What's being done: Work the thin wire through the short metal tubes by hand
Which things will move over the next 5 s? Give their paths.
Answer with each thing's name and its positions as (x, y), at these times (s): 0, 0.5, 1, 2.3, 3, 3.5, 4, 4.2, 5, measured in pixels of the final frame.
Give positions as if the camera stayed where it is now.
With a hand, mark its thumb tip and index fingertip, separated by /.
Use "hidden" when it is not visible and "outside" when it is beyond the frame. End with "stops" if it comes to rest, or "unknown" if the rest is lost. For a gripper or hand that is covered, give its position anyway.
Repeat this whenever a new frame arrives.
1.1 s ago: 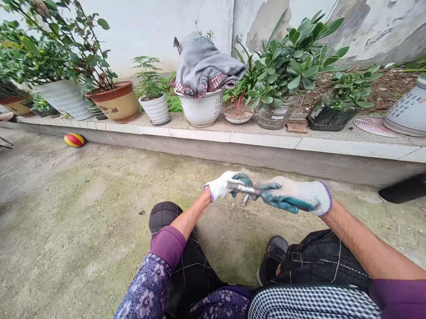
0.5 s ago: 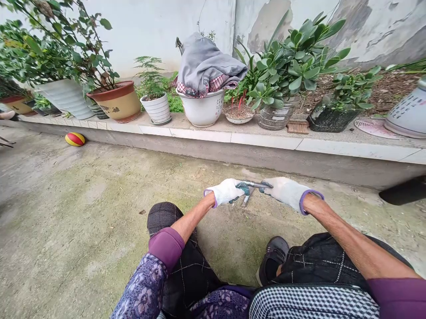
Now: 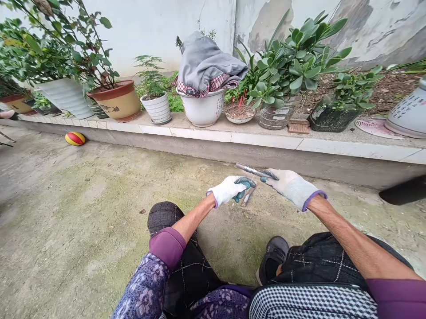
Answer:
short metal tube wound with wire: (260, 174) (259, 169) hidden hidden (258, 191) (264, 187) (258, 172) (258, 191) (262, 187)
short metal tube wound with wire: (248, 197) (248, 197) (248, 197) (248, 197) (251, 201) (254, 200) (264, 204) stops
left hand: (248, 187)/(255, 187) (247, 187)/(254, 189) (243, 193)/(246, 195) (247, 193)/(249, 195) (246, 188)/(252, 189) (248, 192)/(253, 192) (250, 184)/(257, 185) (247, 190)/(254, 189) (248, 188)/(247, 191)

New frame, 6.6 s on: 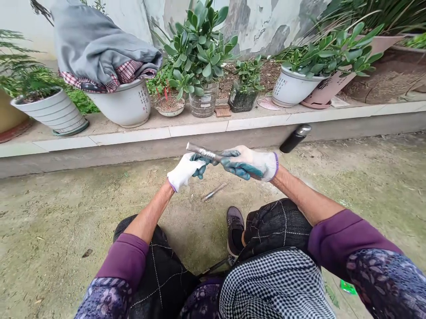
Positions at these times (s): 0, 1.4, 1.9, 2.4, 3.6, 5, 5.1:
short metal tube wound with wire: (213, 156) (182, 161) (166, 175) (178, 182) (167, 168) (179, 175) (174, 171)
left hand: (207, 164)/(209, 165) (183, 150)/(181, 152) (175, 164)/(180, 167) (184, 190)/(182, 187) (178, 173)/(179, 173) (186, 186)/(186, 184) (182, 179)/(182, 178)
right hand: (220, 163)/(216, 166) (193, 150)/(191, 153) (191, 171)/(188, 175) (191, 176)/(190, 179) (189, 174)/(187, 176) (194, 175)/(192, 178) (190, 175)/(189, 179)

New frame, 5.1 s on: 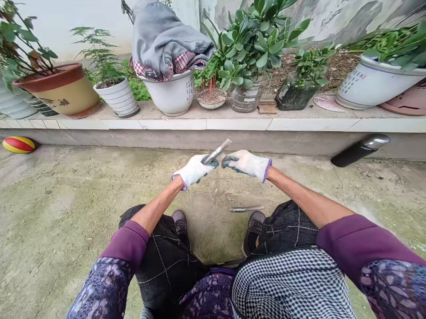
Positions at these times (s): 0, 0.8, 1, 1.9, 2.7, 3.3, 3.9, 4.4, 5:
short metal tube wound with wire: (210, 158) (210, 157) (206, 158) (211, 181) (215, 166) (214, 168) (209, 167) (209, 159) (215, 164)
left hand: (218, 166)/(217, 166) (214, 167)/(212, 165) (205, 163)/(205, 163) (205, 181)/(206, 182) (212, 173)/(213, 172) (208, 173)/(208, 173) (203, 170)/(203, 171) (212, 170)/(213, 168) (212, 174)/(214, 172)
right hand: (225, 165)/(223, 169) (227, 165)/(223, 169) (220, 172)/(220, 177) (226, 173)/(227, 176) (230, 156)/(227, 159) (229, 159)/(226, 162) (226, 162)/(225, 166) (223, 164)/(221, 168) (229, 159)/(226, 162)

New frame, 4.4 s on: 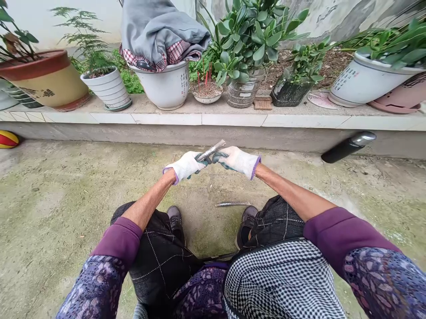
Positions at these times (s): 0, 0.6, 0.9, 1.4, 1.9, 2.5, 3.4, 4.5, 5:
short metal tube wound with wire: (204, 155) (210, 160) (199, 155) (205, 153) (203, 156) (201, 159) (209, 175) (211, 155) (206, 165)
left hand: (206, 166)/(208, 164) (207, 171)/(209, 169) (198, 162)/(199, 162) (208, 164)/(210, 161) unknown
right hand: (218, 160)/(216, 164) (224, 155)/(220, 158) (212, 169)/(214, 172) (220, 157)/(217, 161) (220, 162)/(219, 165) (211, 169)/(212, 170) (217, 165)/(216, 167) (223, 157)/(221, 161) (220, 160)/(220, 162)

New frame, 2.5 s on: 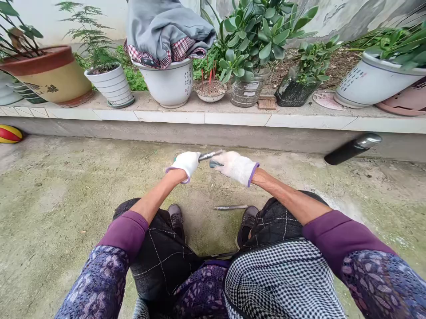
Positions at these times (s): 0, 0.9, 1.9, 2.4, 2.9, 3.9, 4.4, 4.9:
short metal tube wound with wire: (203, 158) (211, 173) (214, 153) (209, 163) (208, 151) (205, 150) (213, 169) (204, 155)
left hand: (199, 161)/(201, 162) (201, 173)/(203, 173) (212, 165)/(213, 163) (202, 167)/(203, 167) (211, 163)/(211, 161) (208, 164)/(208, 163) (209, 173)/(208, 173) (201, 161)/(202, 162)
right hand: (214, 167)/(214, 168) (219, 163)/(219, 166) (226, 156)/(223, 159) (223, 159)/(222, 161) (220, 159)/(219, 163) (218, 160)/(216, 164) (225, 157)/(223, 160) (214, 166)/(216, 169)

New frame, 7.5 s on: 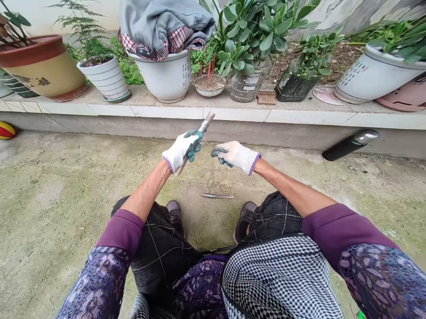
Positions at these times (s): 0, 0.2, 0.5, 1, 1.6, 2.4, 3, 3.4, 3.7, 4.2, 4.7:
short metal tube wound with wire: (196, 141) (202, 144) (218, 162) (212, 161) (206, 140) (214, 122) (218, 127) (232, 120) (232, 125) (233, 133) (233, 158)
thin silver wire: (207, 143) (217, 147) (227, 152) (221, 147) (215, 141) (203, 120) (208, 126) (219, 125) (217, 161) (224, 141) hidden
left hand: (203, 136)/(205, 136) (206, 151)/(206, 144) (219, 167)/(218, 161) (207, 164)/(206, 161) (212, 147)/(211, 144) (209, 122)/(207, 122) (217, 128)/(214, 130) (220, 136)/(223, 136) (216, 157)/(219, 157) (223, 152)/(227, 153) (223, 165)/(225, 166)
right hand: (217, 156)/(213, 158) (220, 150)/(217, 152) (230, 146)/(226, 149) (219, 157)/(218, 160) (217, 150)/(215, 153) (220, 133)/(218, 124) (226, 137)/(226, 137) (233, 128)/(231, 124) unknown

